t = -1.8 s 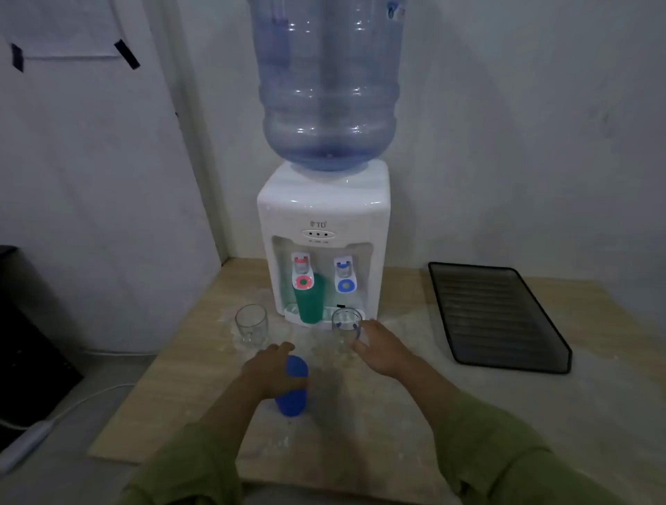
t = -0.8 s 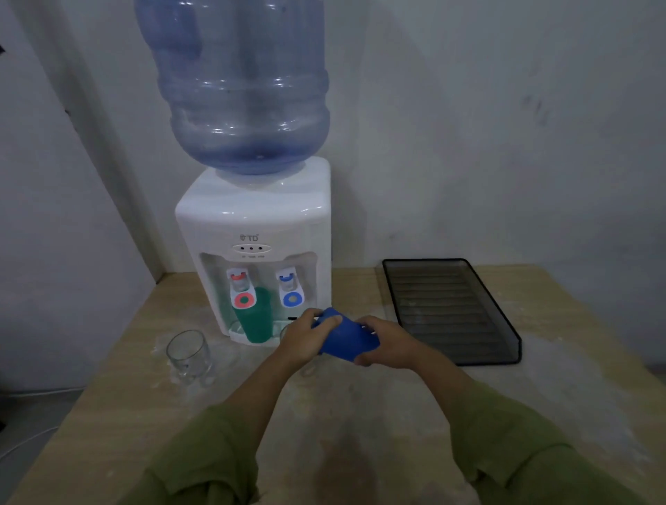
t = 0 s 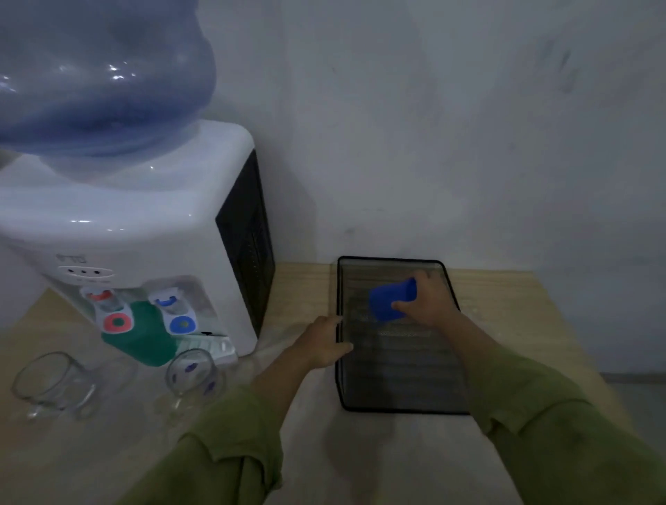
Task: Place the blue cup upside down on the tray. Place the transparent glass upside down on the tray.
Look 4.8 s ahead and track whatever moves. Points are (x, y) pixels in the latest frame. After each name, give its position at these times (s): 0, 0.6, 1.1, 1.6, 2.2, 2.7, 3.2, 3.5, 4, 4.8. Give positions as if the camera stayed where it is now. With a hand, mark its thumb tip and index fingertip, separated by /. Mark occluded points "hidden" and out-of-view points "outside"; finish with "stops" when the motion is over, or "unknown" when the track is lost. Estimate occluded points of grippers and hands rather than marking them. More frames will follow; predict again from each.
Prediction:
blue plastic cup: (394, 300) (420, 276) stops
clear glass mug with blue pattern: (195, 379) (195, 379) (195, 379) (195, 379) (195, 376) (205, 377) (262, 363) (313, 338) (362, 302) (368, 276)
left hand: (354, 345)/(346, 318) (354, 341)/(343, 307) (350, 344)/(343, 314) (286, 413)/(285, 375) (160, 470)/(155, 428) (168, 452)/(161, 416) (271, 373)/(262, 345) (302, 333)/(293, 323) (348, 312)/(338, 303) (351, 330)/(345, 303)
right hand: (392, 304)/(410, 281) (424, 276)/(430, 251) (422, 281)/(435, 250) (339, 330)/(349, 301) (188, 409)/(204, 363) (184, 407)/(208, 357) (261, 393)/(268, 338) (310, 362)/(321, 319) (364, 305)/(371, 287) (363, 284)/(366, 254)

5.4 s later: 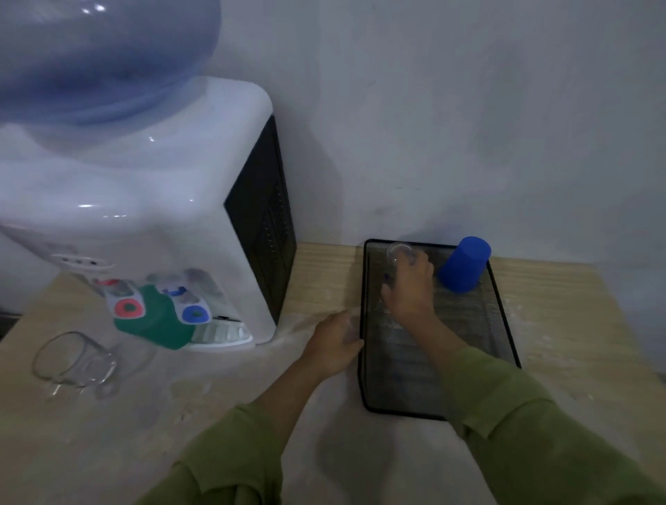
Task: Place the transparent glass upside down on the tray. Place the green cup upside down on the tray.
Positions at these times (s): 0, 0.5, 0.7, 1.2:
left hand: (360, 339)/(356, 312) (243, 370)/(231, 351) (194, 375)/(174, 358) (182, 340)/(155, 322)
right hand: (389, 286)/(396, 252) (290, 378)/(296, 340) (270, 408)/(289, 357) (272, 413)/(291, 354)

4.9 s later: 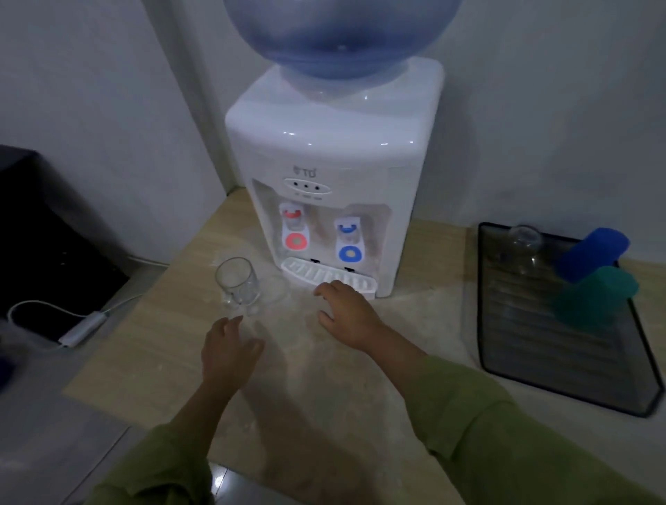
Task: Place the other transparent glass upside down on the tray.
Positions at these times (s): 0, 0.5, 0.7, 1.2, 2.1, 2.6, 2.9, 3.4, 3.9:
plain clear glass mug: (238, 282) (241, 282) (242, 283) (258, 287) (418, 301) (487, 284) (508, 277) (509, 284) (507, 288)
left hand: (261, 342)/(239, 322) (259, 350)/(238, 324) (260, 351)/(239, 324) (258, 351)/(236, 323) (436, 337)/(412, 293) (503, 308)/(493, 275) (524, 291)/(505, 261) (538, 298)/(531, 267) (536, 299)/(537, 275)
right hand: (318, 311)/(316, 290) (244, 297)/(255, 254) (237, 299)/(253, 261) (246, 308)/(261, 274) (424, 311)/(434, 297) (552, 292)/(528, 309) (594, 341)/(608, 325) (593, 356)/(625, 333) (594, 357)/(625, 333)

